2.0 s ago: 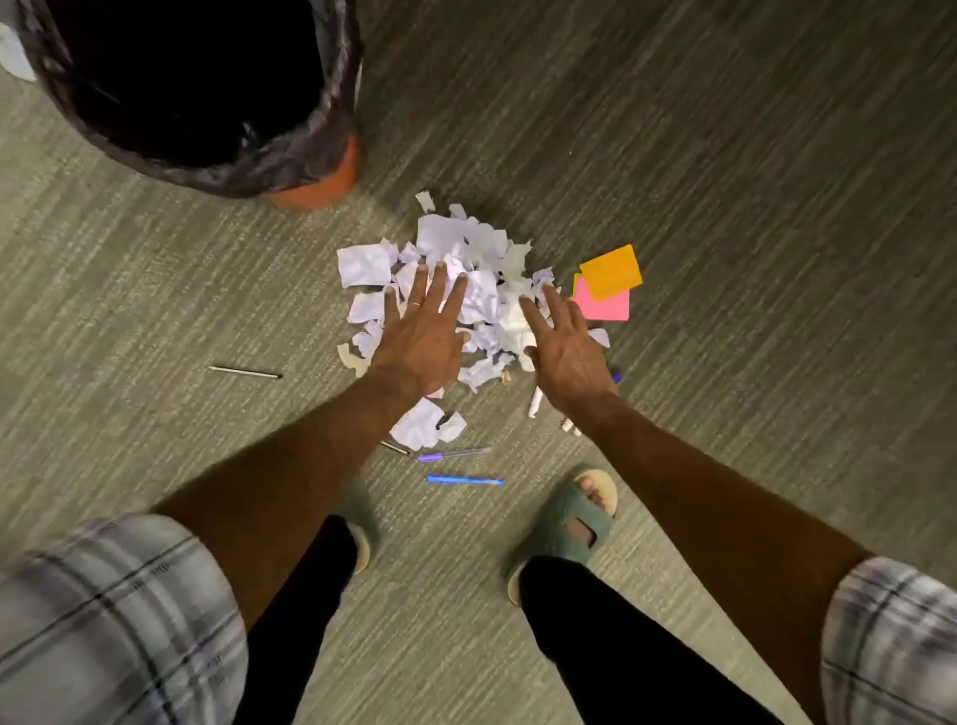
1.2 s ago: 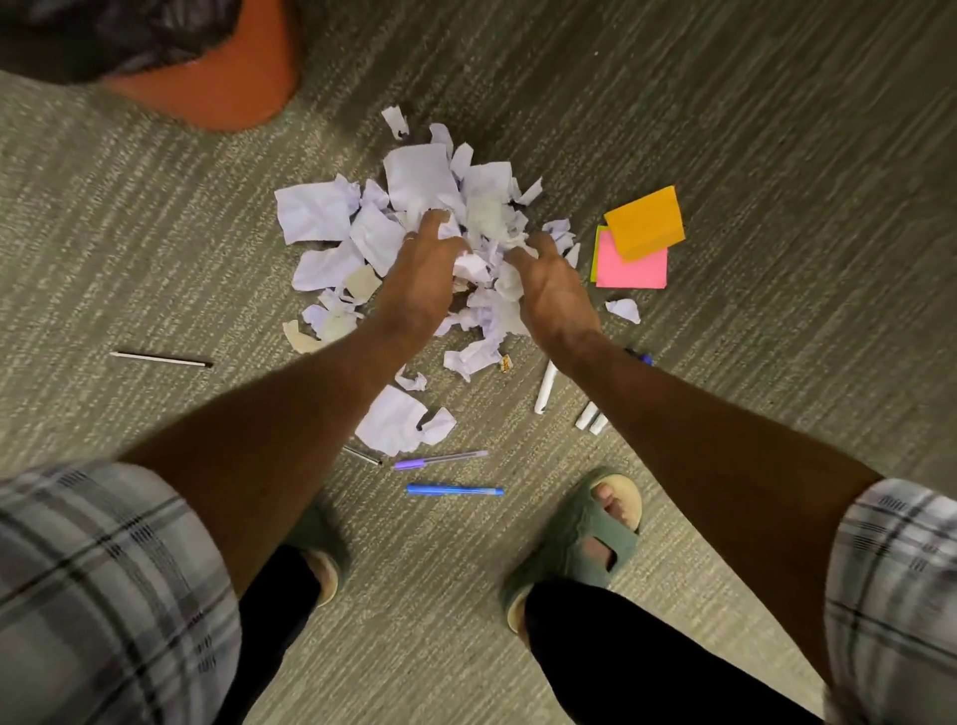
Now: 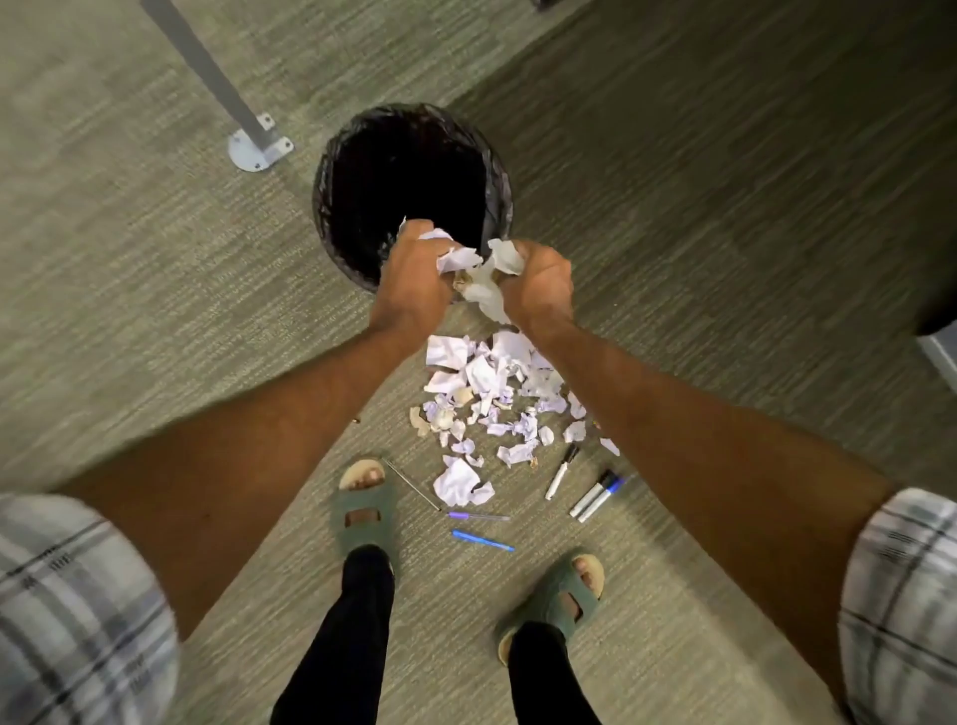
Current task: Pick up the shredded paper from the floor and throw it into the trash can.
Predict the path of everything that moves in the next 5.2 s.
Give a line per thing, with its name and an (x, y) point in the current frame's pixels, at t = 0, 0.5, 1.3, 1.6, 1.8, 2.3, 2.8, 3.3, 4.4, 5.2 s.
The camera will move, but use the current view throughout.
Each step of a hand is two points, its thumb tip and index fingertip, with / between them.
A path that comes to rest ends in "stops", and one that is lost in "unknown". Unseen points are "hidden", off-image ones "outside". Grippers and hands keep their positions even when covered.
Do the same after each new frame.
shredded white paper scraps: (476, 269) (429, 220) (503, 388) (503, 388) (503, 388) (501, 380) (501, 388) (499, 355) (495, 399) (495, 399)
left hand: (451, 267)/(459, 262) (392, 214)/(393, 166) (461, 385)/(467, 339) (488, 408)/(490, 362) (503, 407)/(497, 355) (491, 396)/(482, 352) (473, 385)/(478, 374) (484, 366)/(487, 354) (409, 200)/(420, 169) (466, 386)/(465, 353)
right hand: (501, 272)/(511, 256) (452, 216)/(465, 190) (525, 382)/(526, 353) (537, 404)/(544, 368) (538, 402)/(542, 361) (530, 389)/(520, 368) (530, 399)/(528, 386) (519, 368)/(522, 349) (438, 207)/(435, 184) (516, 386)/(518, 357)

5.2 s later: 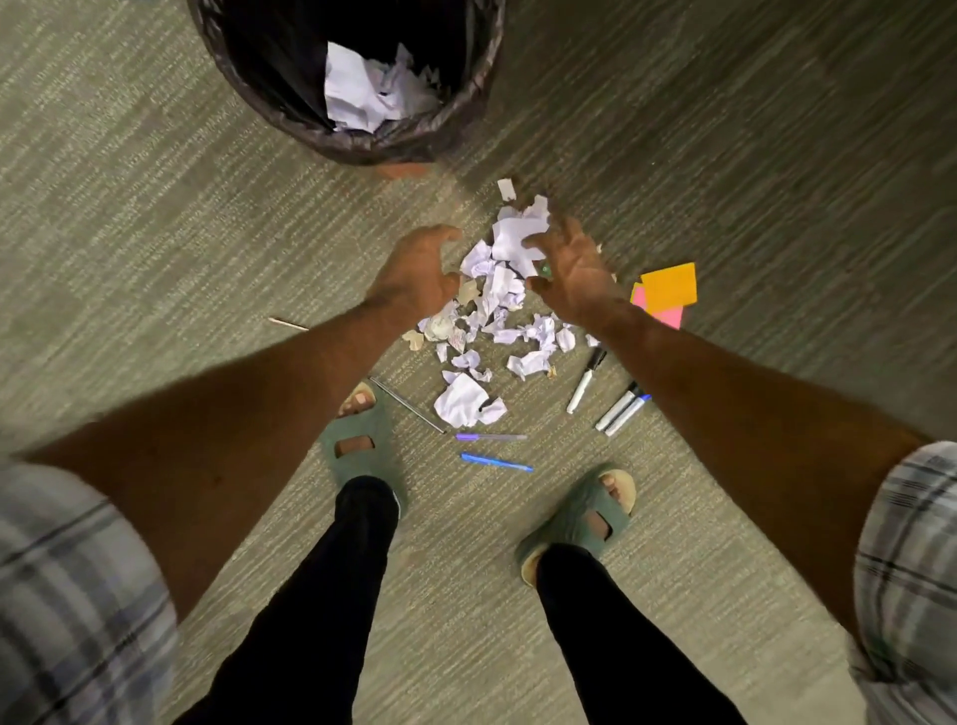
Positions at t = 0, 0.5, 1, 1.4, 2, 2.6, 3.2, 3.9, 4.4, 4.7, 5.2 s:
shredded white paper scraps: (498, 306) (498, 306) (493, 314) (483, 332) (498, 305) (457, 130) (426, 71) (510, 281) (510, 281) (510, 281) (490, 369)
left hand: (459, 280)/(456, 235) (496, 361)/(452, 286) (483, 350)/(461, 300) (464, 344)/(476, 318) (451, 328)/(474, 318) (414, 144)/(429, 125) outside (373, 116)/(366, 98) (493, 426)/(470, 376) (518, 441)/(465, 372) (494, 409)/(462, 373)
right hand: (529, 277)/(529, 239) (533, 377)/(534, 309) (554, 361)/(499, 331) (522, 362)/(496, 343) (544, 330)/(536, 331) (486, 134)/(496, 122) outside (503, 143)/(502, 154) (555, 387)/(553, 351) (550, 399)/(560, 366) (495, 381)/(525, 354)

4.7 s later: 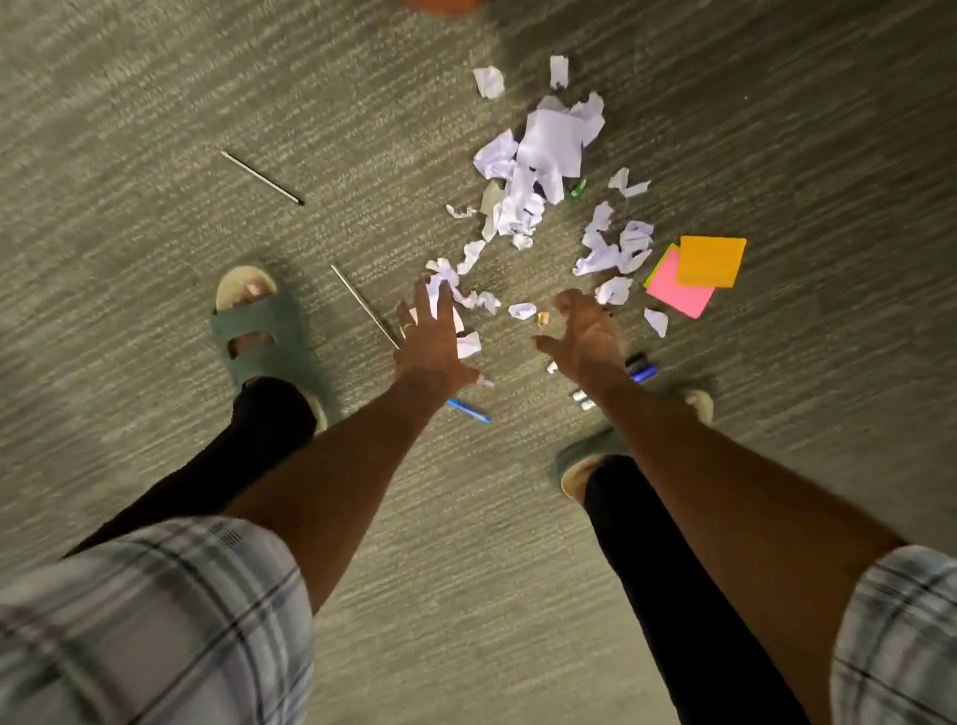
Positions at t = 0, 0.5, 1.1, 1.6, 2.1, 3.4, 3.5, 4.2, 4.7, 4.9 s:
shredded white paper scraps: (526, 202) (476, 293) (482, 245) (480, 230) (510, 255) outside outside (565, 190) stops
left hand: (481, 380)/(442, 283) (466, 340)/(440, 287) (434, 292)/(451, 250) (484, 260)/(474, 204) (451, 261)/(472, 219) outside outside unknown
right hand: (533, 343)/(556, 308) (475, 307)/(519, 287) (485, 250)/(481, 221) (509, 238)/(487, 184) (546, 231)/(524, 221) outside outside outside outside (651, 72)/(650, 42)

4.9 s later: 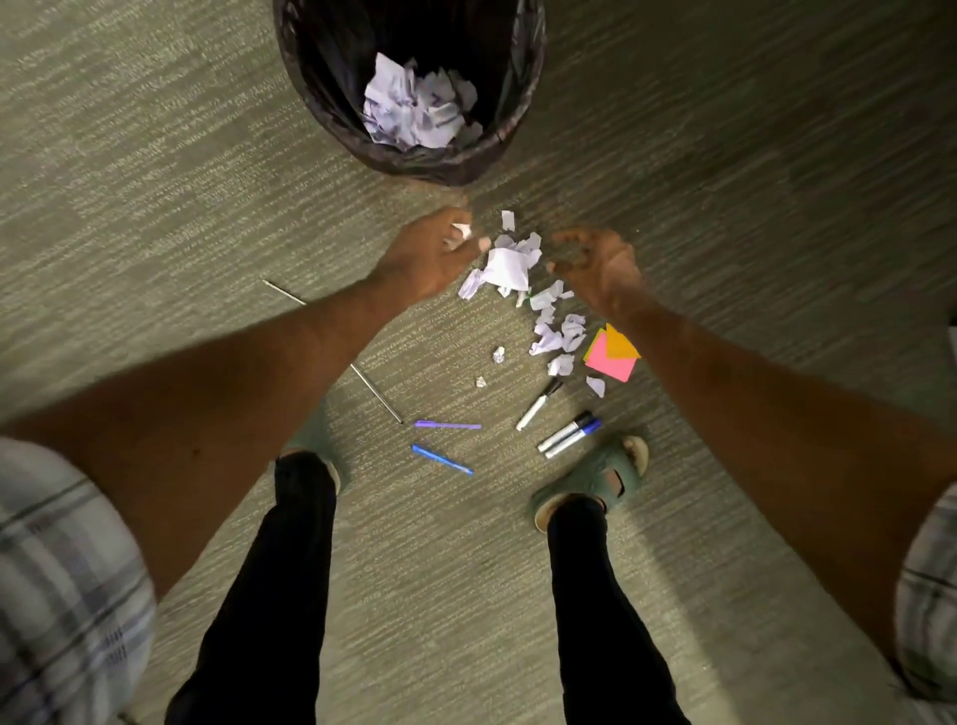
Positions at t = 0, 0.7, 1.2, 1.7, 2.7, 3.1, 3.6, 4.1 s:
shredded white paper scraps: (523, 292) (523, 292) (523, 292) (530, 318) (513, 280) (509, 299) (515, 288) (511, 193)
left hand: (486, 247)/(468, 230) (489, 407)/(491, 381) (489, 380)/(495, 374) (508, 348)/(510, 331) (506, 294)/(515, 292) (501, 297)/(508, 301) (510, 304)/(515, 302) (517, 210)/(516, 202)
right hand: (555, 267)/(555, 246) (589, 385)/(594, 378) (593, 387)/(590, 380) (552, 370)/(562, 350) (535, 336)/(531, 284) (545, 336)/(530, 320) (575, 309)/(578, 296) (554, 196)/(569, 189)

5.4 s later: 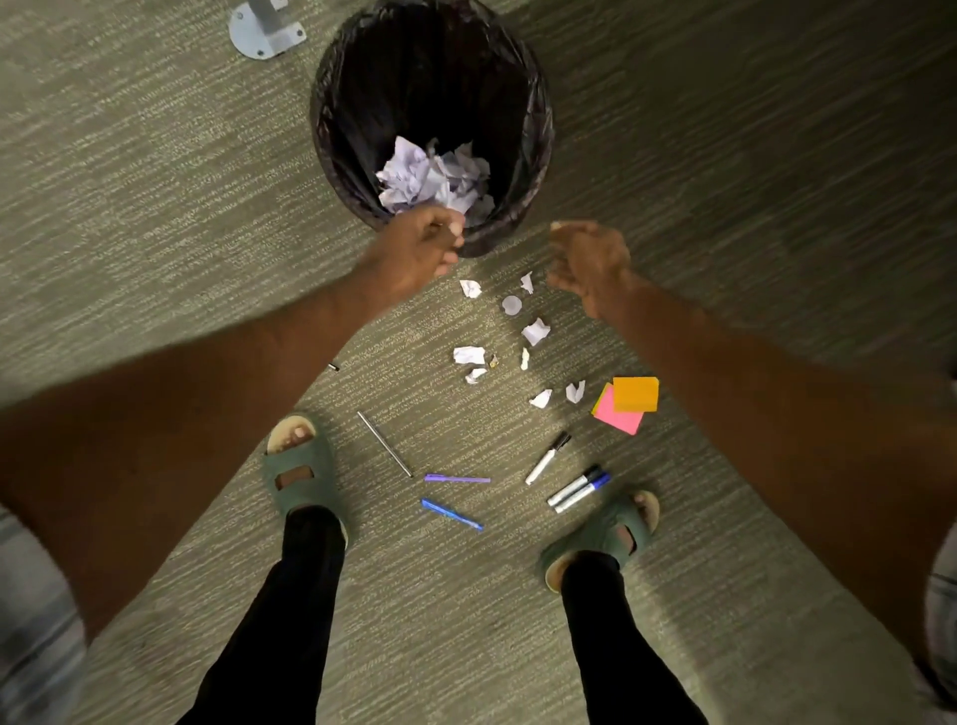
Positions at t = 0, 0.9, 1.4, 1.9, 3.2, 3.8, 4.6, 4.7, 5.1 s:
shredded white paper scraps: (501, 344) (501, 344) (500, 366) (514, 355) (523, 315) (499, 349) (448, 151) (435, 151) (436, 186)
left hand: (457, 232)/(460, 226) (484, 394)/(473, 354) (488, 377)/(492, 366) (502, 375)/(512, 369) (530, 292)/(523, 289) (487, 342)/(483, 344) (444, 118)/(430, 116) (419, 84)/(402, 96) (377, 60)/(400, 101)
right hand: (556, 241)/(554, 237) (548, 419)/(570, 376) (527, 396)/(526, 389) (529, 344)/(531, 321) (531, 366)/(523, 355) (554, 372)/(555, 370) (483, 97)/(504, 133) (477, 79)/(493, 113) (514, 106)/(515, 103)

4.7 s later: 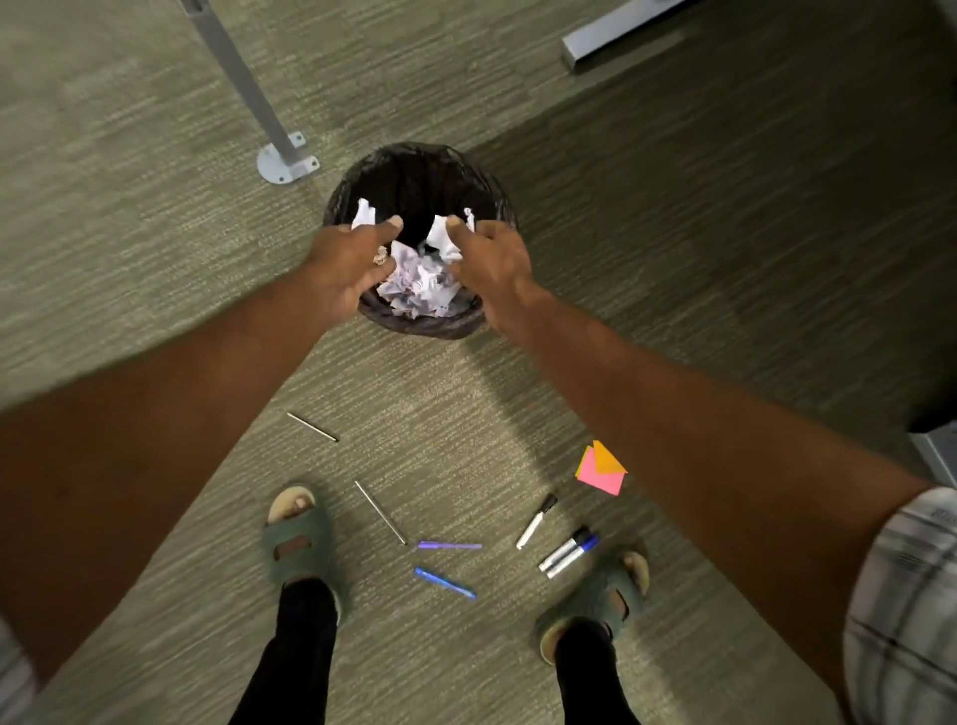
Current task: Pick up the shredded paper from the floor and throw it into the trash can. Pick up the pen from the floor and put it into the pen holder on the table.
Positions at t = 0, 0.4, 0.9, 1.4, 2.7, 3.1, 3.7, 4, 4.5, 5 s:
shredded white paper scraps: (422, 251) (424, 278) (424, 278) (424, 278) (424, 278) (424, 278) hidden hidden hidden hidden
silver pen with black end: (381, 513) (381, 513) (381, 513) (381, 513) (381, 513) (381, 513) (381, 513) (365, 517) (315, 462) (311, 436)
blue pen: (444, 583) (444, 583) (444, 583) (444, 583) (444, 583) (444, 583) (444, 583) (433, 576) (433, 548) (440, 542)
left hand: (404, 220)/(391, 225) (372, 208)/(390, 231) (387, 228)/(394, 232) (373, 263)/(371, 243) (305, 548)/(310, 480) (316, 613)/(339, 551) (359, 547)/(397, 527) (367, 522)/(384, 513) (313, 465)/(323, 449) (303, 448)/(306, 429)
right hand: (446, 217)/(461, 235) (471, 238)/(475, 231) (495, 255)/(464, 206) (460, 250)/(459, 210) (404, 574)/(415, 520) (399, 635)/(411, 584) (431, 594)/(431, 572) (438, 579)/(435, 568) (443, 552)/(434, 542) (449, 556)/(448, 540)

